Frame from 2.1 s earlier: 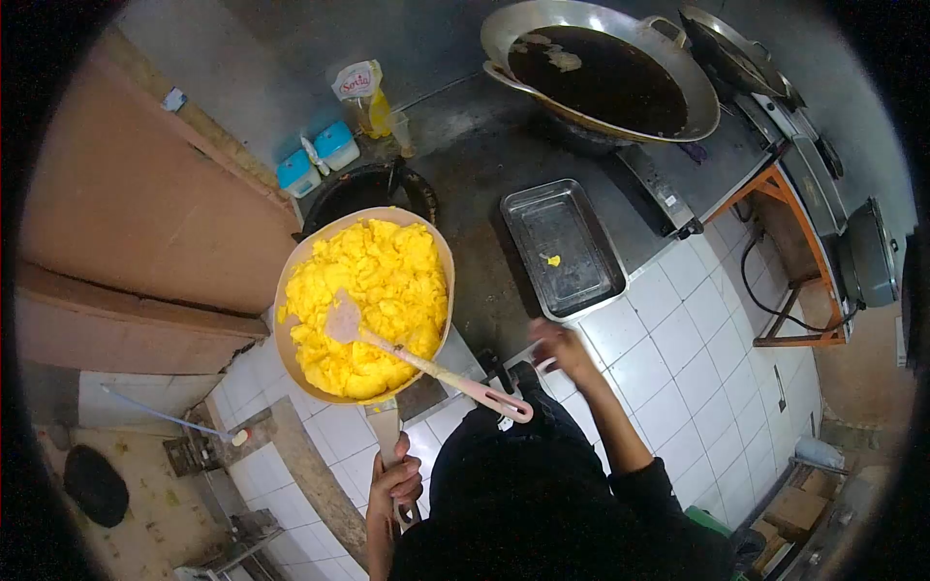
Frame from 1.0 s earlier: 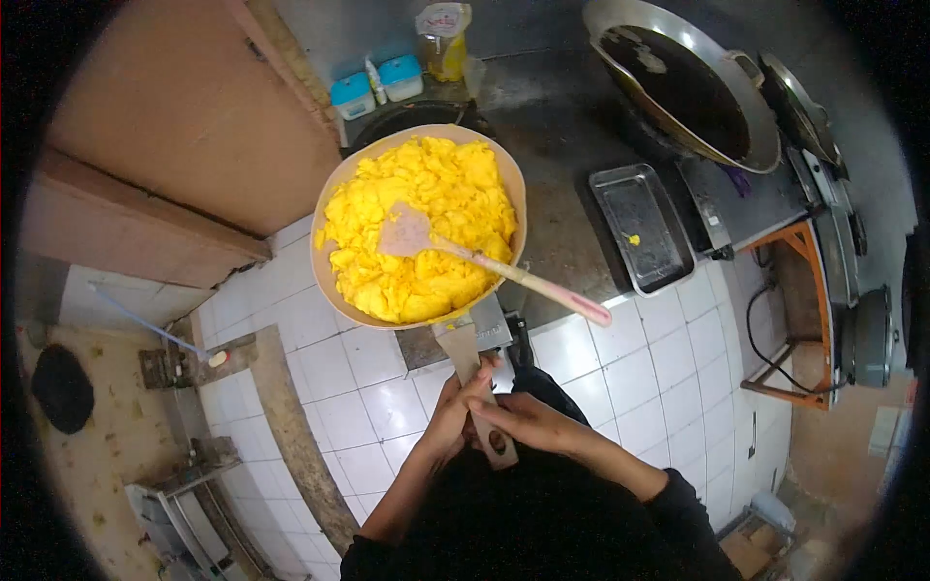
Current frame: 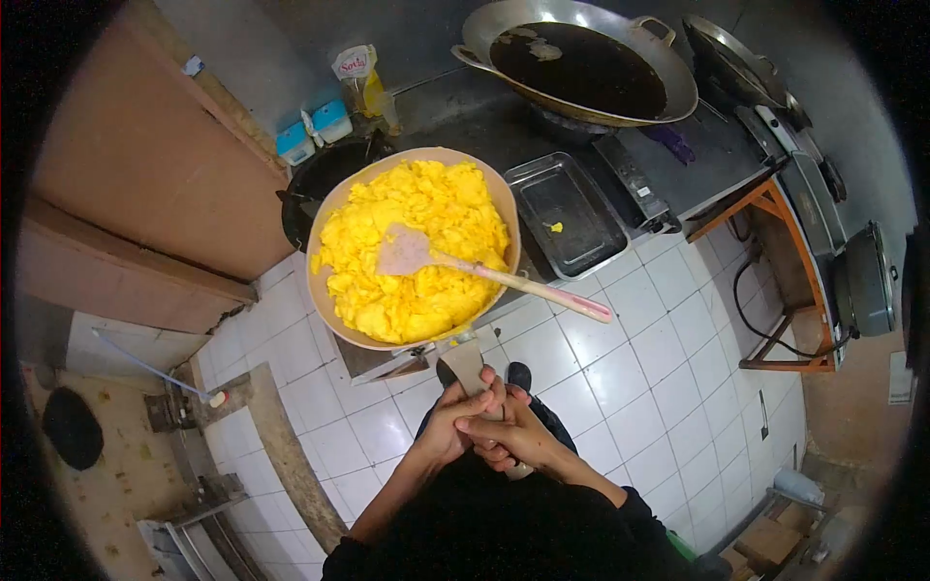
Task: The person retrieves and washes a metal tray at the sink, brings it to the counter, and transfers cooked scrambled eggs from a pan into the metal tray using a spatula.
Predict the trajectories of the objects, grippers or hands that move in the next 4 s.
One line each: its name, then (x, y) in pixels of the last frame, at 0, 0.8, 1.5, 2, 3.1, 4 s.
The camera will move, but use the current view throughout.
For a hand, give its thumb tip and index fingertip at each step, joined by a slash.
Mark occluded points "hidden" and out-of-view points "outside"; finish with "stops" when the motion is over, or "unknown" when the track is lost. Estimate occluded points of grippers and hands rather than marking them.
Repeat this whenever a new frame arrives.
beige frying pan of scrambled eggs: (413, 251) (407, 239) (405, 239) (395, 240) (392, 268) (414, 255)
pink spatula: (480, 272) (480, 272) (467, 162) (458, 173) (463, 186) (524, 219)
left hand: (486, 393)/(492, 381) (480, 365)/(486, 372) (445, 384)/(444, 389) (415, 393)/(417, 398) (348, 426)/(340, 411) (337, 399)/(339, 384)
right hand: (461, 426)/(477, 431) (454, 392)/(480, 408) (557, 168)/(533, 132) (536, 164)/(533, 149) (530, 225)/(537, 216) (568, 234)/(577, 234)

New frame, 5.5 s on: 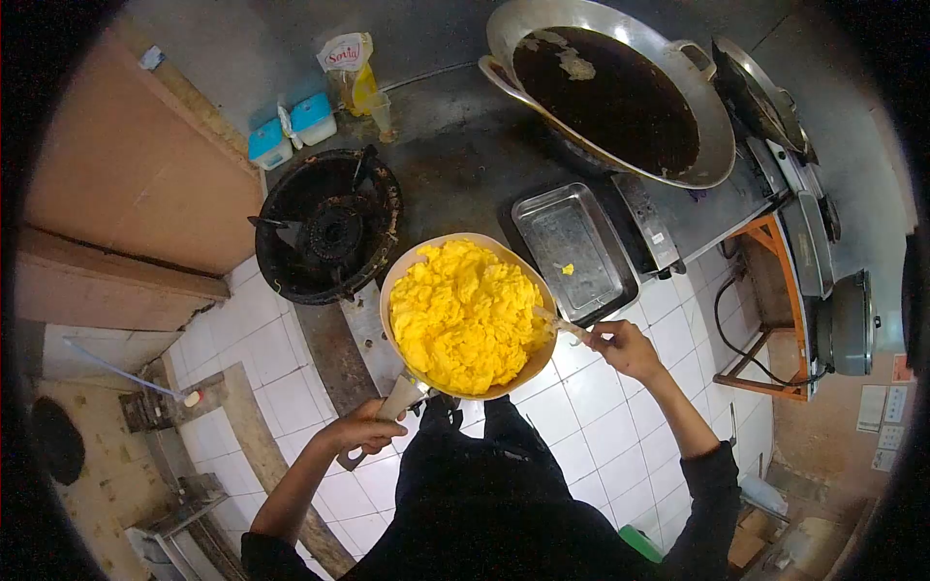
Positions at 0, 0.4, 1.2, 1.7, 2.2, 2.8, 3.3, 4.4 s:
pink spatula: (567, 327) (575, 328) (623, 284) (629, 275) (618, 290) (595, 295) (581, 335) (576, 348)
right hand: (592, 339)/(596, 341) (597, 342)/(601, 352) (648, 309)/(652, 309) (657, 329)/(660, 305) (635, 335)/(639, 314) (625, 326)/(621, 317) (604, 339)/(612, 336) (601, 361)/(598, 356)

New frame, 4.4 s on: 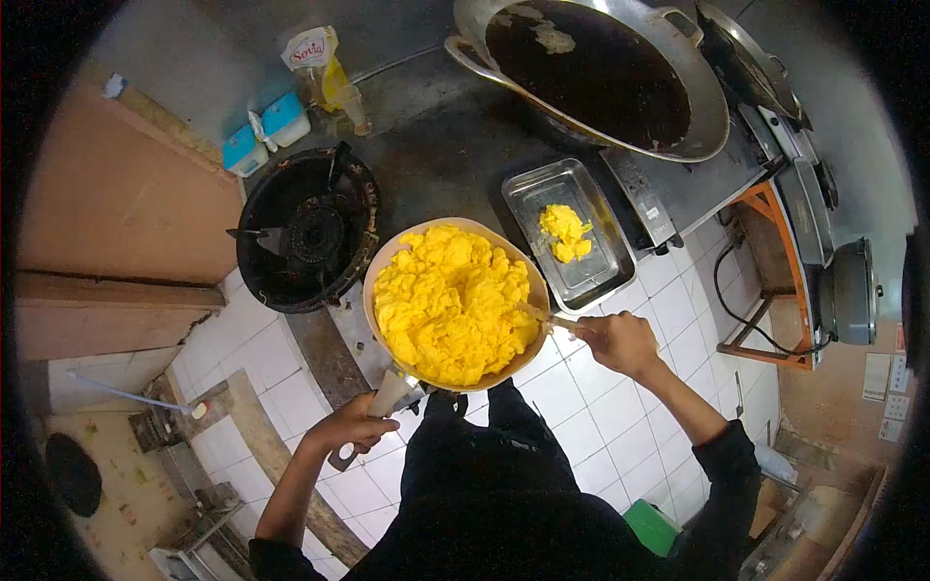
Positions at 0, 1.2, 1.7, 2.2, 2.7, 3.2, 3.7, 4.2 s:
pink spatula: (557, 321) (562, 322) (563, 326) (622, 274) (630, 254) (616, 272) (622, 247) (526, 339)
right hand: (582, 333)/(581, 329) (590, 342)/(585, 331) (595, 346)/(593, 335) (653, 308)/(654, 307) (662, 302)/(660, 276) (650, 319)/(647, 291) (662, 290)/(654, 266) (557, 345)/(567, 341)

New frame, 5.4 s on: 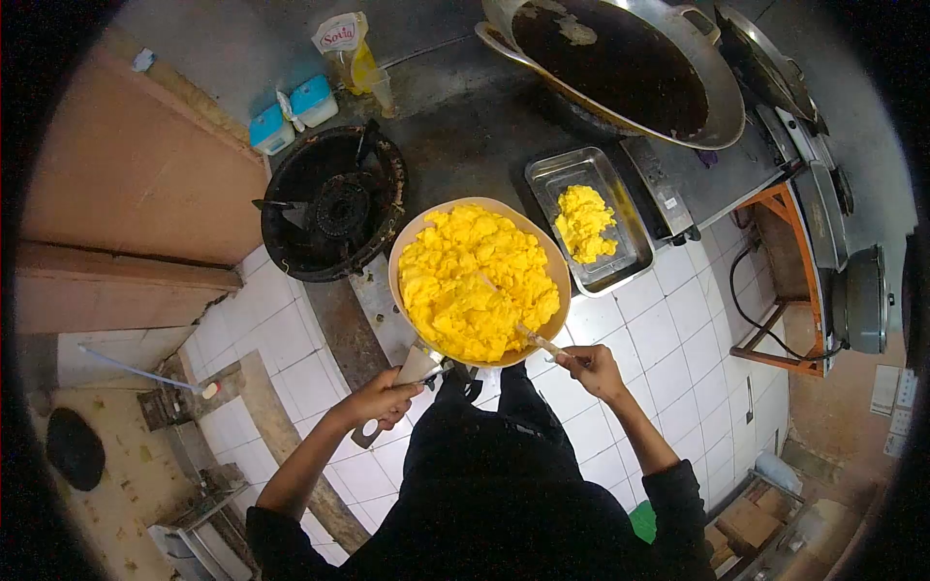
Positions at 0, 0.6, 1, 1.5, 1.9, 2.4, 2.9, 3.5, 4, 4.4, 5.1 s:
pink spatula: (535, 338) (553, 344) (552, 347) (568, 338) (621, 287) (628, 205) (634, 219) (555, 262) (557, 277) (555, 287) (562, 308)
right hand: (558, 359)/(558, 358) (589, 363)/(589, 359) (579, 370)/(581, 367) (599, 362)/(600, 357) (650, 318)/(649, 319) (655, 226)/(662, 230) (670, 254)/(676, 257) (574, 276)/(586, 274) (582, 293)/(585, 289) (583, 303)/(589, 300) (586, 322)/(591, 331)

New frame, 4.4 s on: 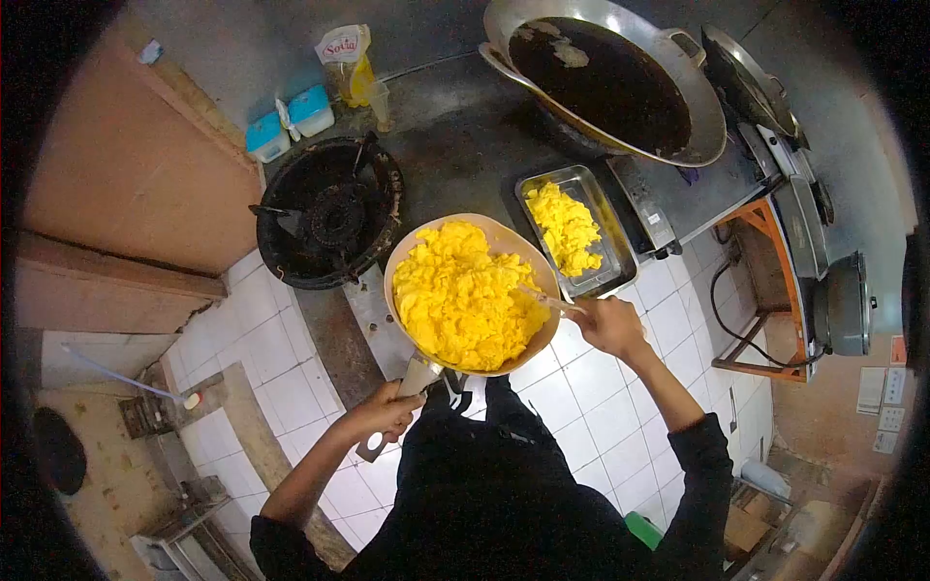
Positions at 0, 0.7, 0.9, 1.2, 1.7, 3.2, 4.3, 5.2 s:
pink spatula: (546, 299) (556, 321) (560, 320) (569, 318) (632, 269) (521, 268) (573, 325) (582, 329)
right hand: (574, 314)/(579, 312) (575, 332)/(580, 342) (575, 329)/(580, 340) (595, 337)/(599, 349) (651, 296)/(650, 301) (540, 277)/(543, 269) (600, 333)/(607, 348) (610, 340)/(621, 360)

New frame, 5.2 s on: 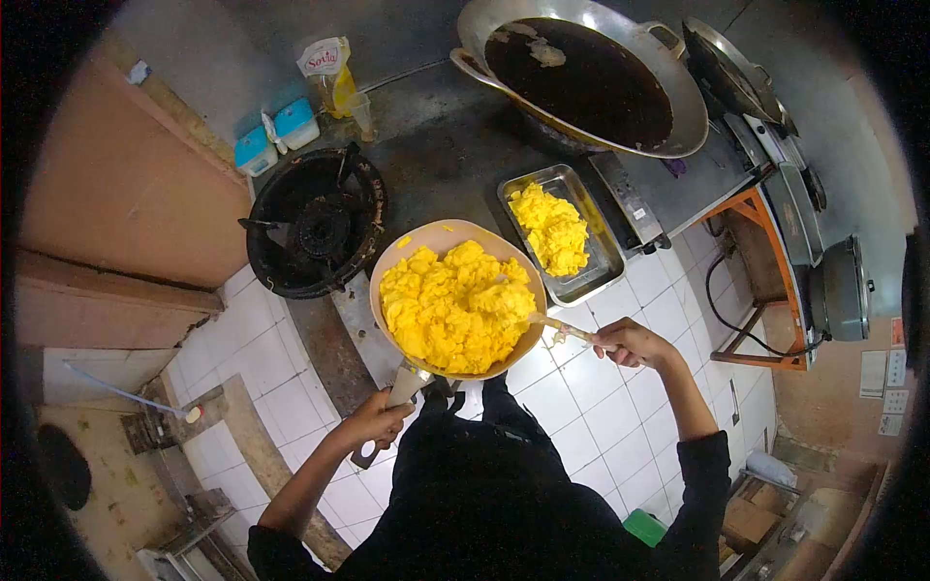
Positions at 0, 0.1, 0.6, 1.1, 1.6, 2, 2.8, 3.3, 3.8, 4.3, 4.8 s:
pink spatula: (557, 325) (561, 317) (608, 243) (609, 230) (609, 243) (587, 256) (597, 233) stops
small clump of scrambled egg: hidden hidden hidden (515, 239) (515, 239) (515, 239) (515, 239) (520, 228) (527, 216) hidden hidden
right hand: (594, 337)/(606, 356) (602, 333)/(613, 353) (631, 273)/(631, 285) (635, 274)/(639, 267) (637, 292)/(639, 293) (603, 286)/(617, 286) (602, 247)/(604, 234) (523, 245)/(507, 225) (536, 223)/(533, 215) (543, 262)/(534, 252) (538, 255)/(533, 246)

